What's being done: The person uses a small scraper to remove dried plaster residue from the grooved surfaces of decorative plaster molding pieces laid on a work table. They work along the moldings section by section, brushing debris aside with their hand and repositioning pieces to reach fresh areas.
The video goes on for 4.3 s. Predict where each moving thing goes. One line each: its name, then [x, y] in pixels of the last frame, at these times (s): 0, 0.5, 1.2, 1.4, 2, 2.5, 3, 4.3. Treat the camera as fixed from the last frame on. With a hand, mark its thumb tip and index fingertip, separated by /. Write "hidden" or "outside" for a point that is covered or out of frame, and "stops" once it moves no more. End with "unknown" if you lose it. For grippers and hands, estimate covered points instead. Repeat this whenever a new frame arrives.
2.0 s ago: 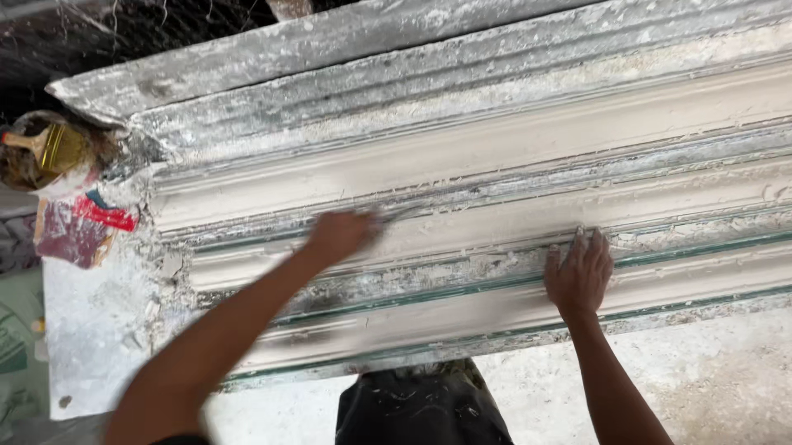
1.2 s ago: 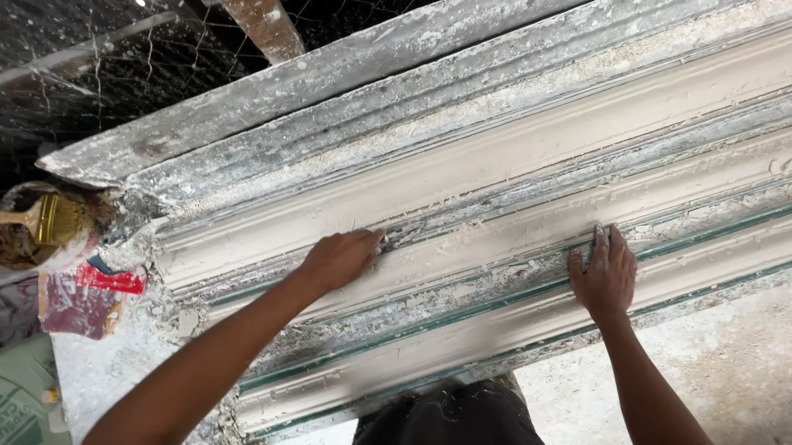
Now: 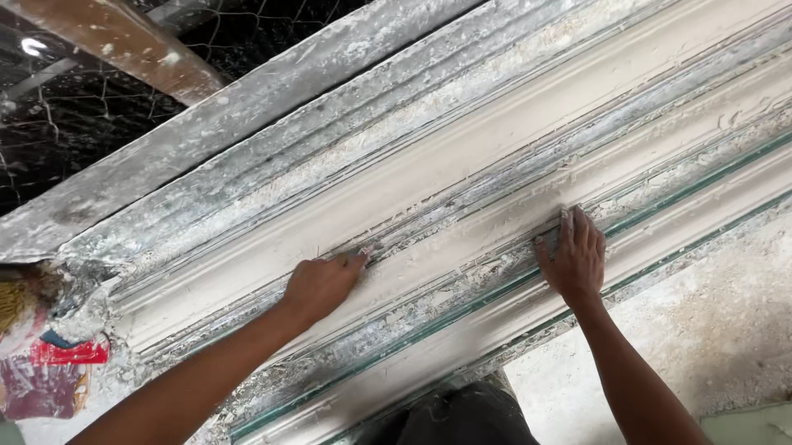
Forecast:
small plaster-crusted metal scraper: [369, 253] [381, 248] [397, 256] [535, 192] [464, 217] [481, 189] [632, 122] outside
left hand: [364, 269]/[373, 253] [375, 269]/[380, 246] [382, 279]/[405, 257] [518, 213]/[514, 213] [440, 244]/[463, 222] [483, 195]/[477, 173] [603, 149]/[628, 125] [775, 60]/[773, 59]
right hand: [541, 241]/[568, 210] [541, 240]/[567, 210] [537, 241]/[561, 214] [536, 238]/[561, 212] [521, 245]/[543, 219] [685, 155]/[699, 127] [696, 140]/[710, 115] outside

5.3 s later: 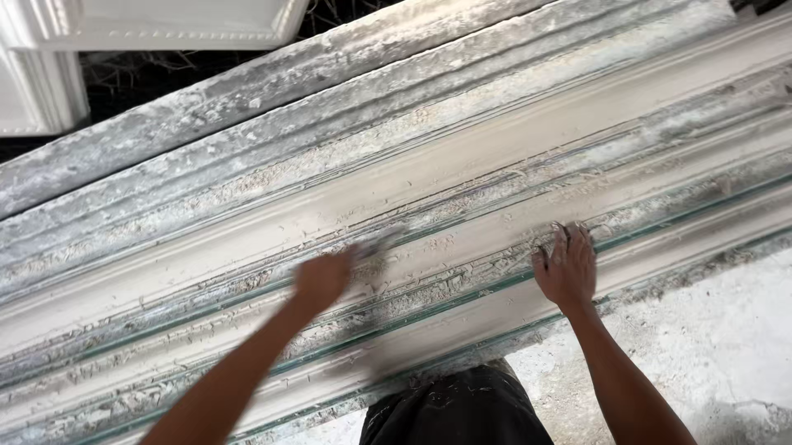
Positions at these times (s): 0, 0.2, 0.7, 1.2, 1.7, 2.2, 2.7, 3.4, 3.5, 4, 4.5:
small plaster-crusted metal scraper: [372, 245] [522, 199] [407, 250] [453, 231] [646, 161] [600, 166] [498, 215] [649, 159] [637, 161] [628, 151] [635, 149]
left hand: [358, 262]/[361, 242] [514, 197]/[502, 215] [381, 272]/[402, 254] [419, 248]/[430, 236] [618, 177]/[617, 177] [588, 176]/[574, 192] [479, 237]/[496, 216] [605, 184]/[618, 168] [609, 181]/[624, 164] [626, 159]/[616, 152] [631, 159]/[629, 148]
right hand: [539, 252]/[561, 229] [541, 253]/[562, 230] [534, 256]/[550, 237] [533, 255]/[547, 231] [580, 254]/[586, 230] [692, 198]/[703, 178] [693, 196]/[707, 176] [690, 196]/[705, 179] [687, 199]/[700, 181] [767, 160]/outside [768, 161]/outside

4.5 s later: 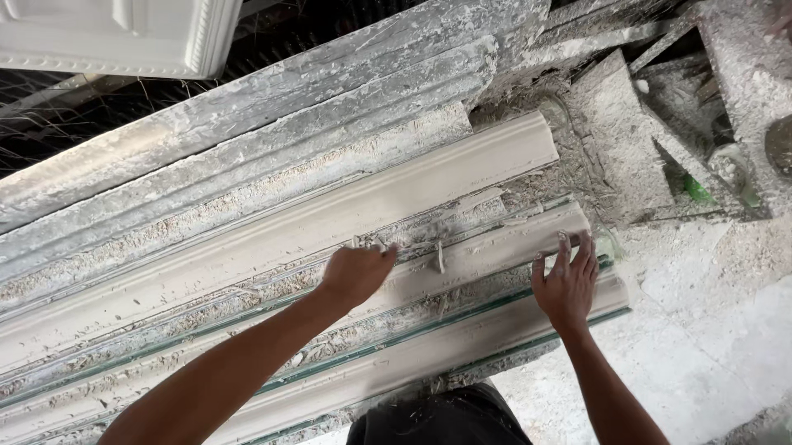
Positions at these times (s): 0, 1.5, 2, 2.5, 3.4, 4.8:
small plaster-crusted metal scraper: [398, 248] [451, 244] [428, 248] [420, 247] [560, 191] outside
left hand: [389, 261]/[395, 246] [416, 262]/[425, 249] [407, 262]/[413, 250] [414, 259]/[422, 242] [547, 199]/[536, 204] outside
right hand: [540, 259]/[564, 234] [568, 254]/[598, 238] [563, 255]/[594, 239] [559, 251]/[593, 236] [556, 251]/[585, 236] [285, 353]/[285, 349]

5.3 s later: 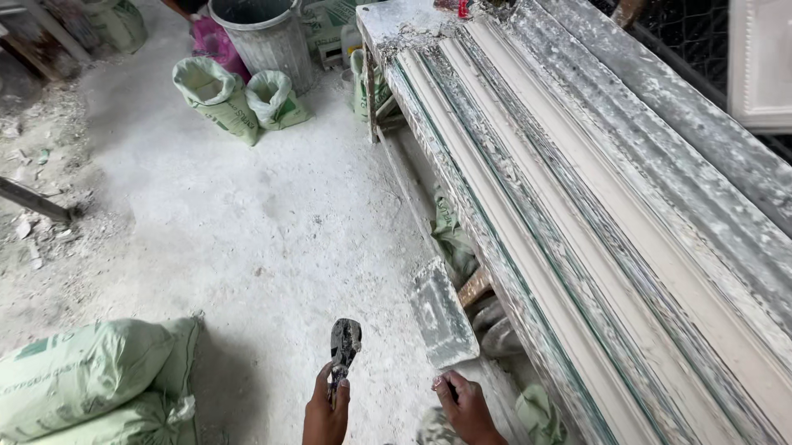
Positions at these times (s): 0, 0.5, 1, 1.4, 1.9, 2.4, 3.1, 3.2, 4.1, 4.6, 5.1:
small plaster-crusted metal scraper: [342, 354] [384, 237] [424, 159] [468, 138] [471, 151] [473, 156] [431, 109] [420, 112] [446, 103] [460, 102] [475, 125]
left hand: [345, 382]/[332, 366] [385, 245]/[380, 246] [424, 155]/[421, 163] [451, 131]/[464, 123] [467, 148]/[470, 144] [456, 152]/[458, 148] [429, 122]/[430, 131] [419, 124]/[420, 129] [432, 99]/[440, 100] [452, 98]/[459, 110] [472, 116]/[478, 127]
right hand: [440, 381]/[441, 388] [423, 248]/[422, 252] [419, 177]/[433, 169] [465, 151]/[477, 149] [475, 157]/[481, 156] [468, 140]/[473, 140] [429, 118]/[439, 103] [425, 133]/[428, 116] [505, 224]/[526, 232] [514, 243]/[532, 263] [509, 245]/[526, 261]

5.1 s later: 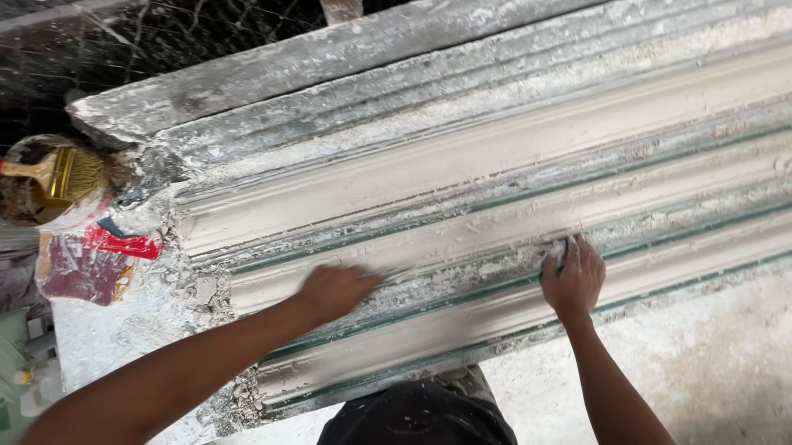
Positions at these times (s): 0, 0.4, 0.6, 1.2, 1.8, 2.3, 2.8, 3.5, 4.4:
small plaster-crusted metal scraper: [382, 278] [353, 285] [462, 249] [554, 230] [572, 204] [525, 231] [561, 225] [688, 201] [704, 181]
left hand: [366, 282]/[383, 272] [345, 290]/[374, 277] [446, 261]/[455, 255] [530, 235]/[539, 230] [550, 214]/[549, 211] [515, 239]/[531, 220] [548, 237]/[564, 222] [672, 203]/[673, 196] [685, 189]/[684, 180]
right hand: [553, 256]/[572, 239] [553, 258]/[572, 243] [555, 257]/[573, 241] [550, 259]/[569, 246] [558, 267]/[564, 252] [697, 208]/[718, 192] [697, 213]/[711, 203] [688, 218]/[706, 207] outside

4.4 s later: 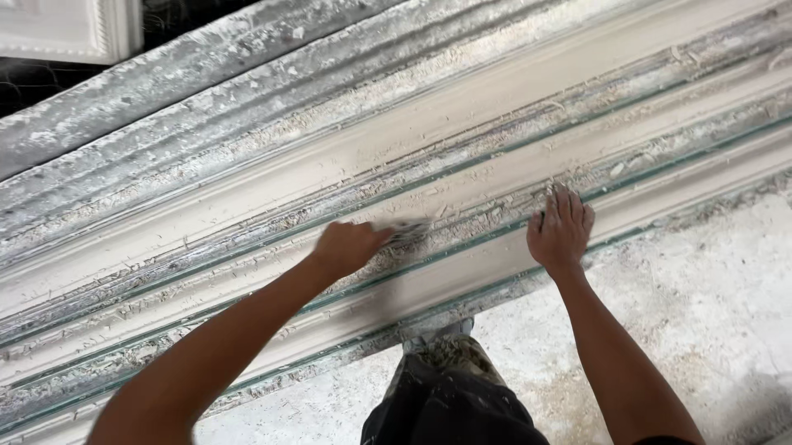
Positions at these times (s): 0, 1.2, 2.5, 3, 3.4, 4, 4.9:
small plaster-crusted metal scraper: [401, 231] [460, 211] [505, 200] [517, 196] [557, 184] [637, 152] [550, 231]
left hand: [376, 243]/[385, 231] [438, 223]/[446, 213] [477, 221]/[496, 201] [507, 215]/[519, 195] [551, 200]/[557, 181] [598, 173]/[610, 151] [572, 260]/[544, 247]
right hand: [538, 212]/[553, 191] [629, 172]/[645, 155] [636, 176]/[653, 157] [640, 170]/[653, 156] [645, 172]/[657, 156] [646, 173]/[662, 159] [608, 176]/[595, 172]

